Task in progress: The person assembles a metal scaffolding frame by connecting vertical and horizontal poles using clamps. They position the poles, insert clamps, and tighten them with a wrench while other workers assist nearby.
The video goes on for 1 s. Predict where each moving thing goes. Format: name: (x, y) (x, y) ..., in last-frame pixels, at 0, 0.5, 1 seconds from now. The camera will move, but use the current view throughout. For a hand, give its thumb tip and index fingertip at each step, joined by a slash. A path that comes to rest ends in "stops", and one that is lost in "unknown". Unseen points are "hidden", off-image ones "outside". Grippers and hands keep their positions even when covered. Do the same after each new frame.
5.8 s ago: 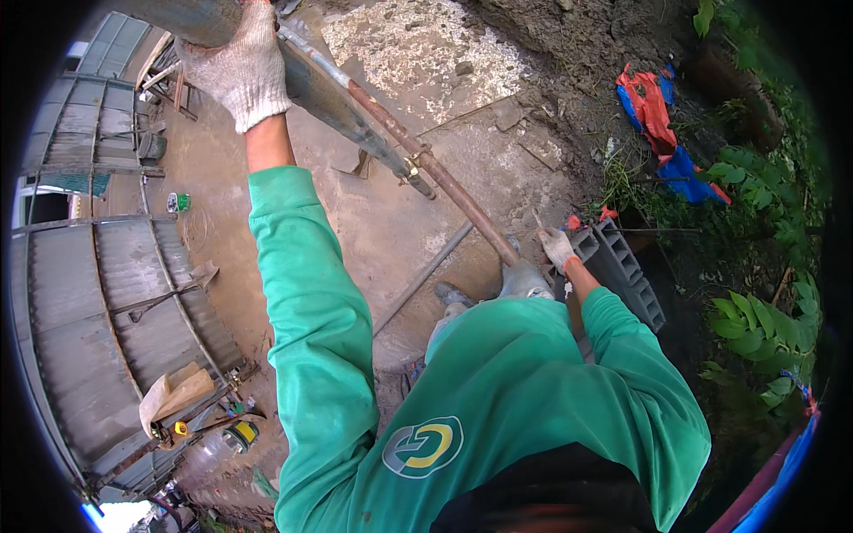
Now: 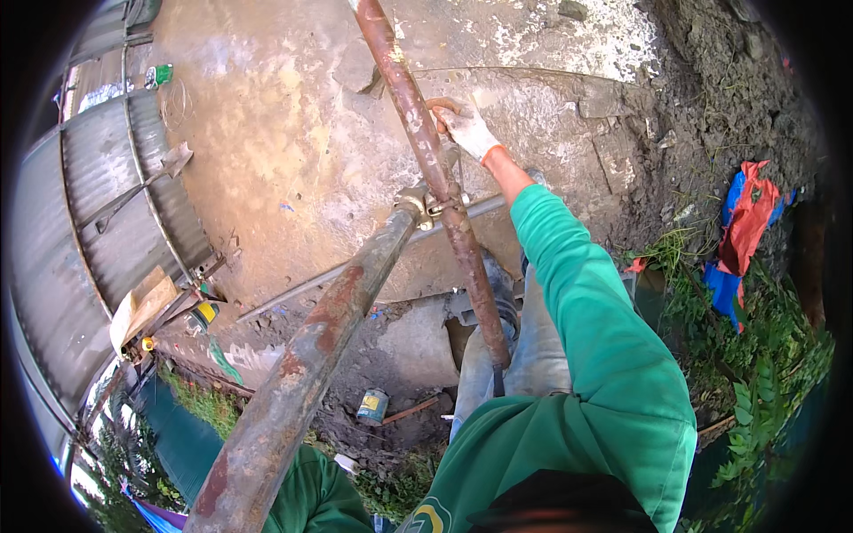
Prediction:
right hand: (433, 111)/(426, 109) (482, 182)/(471, 186) (498, 240)/(489, 243)

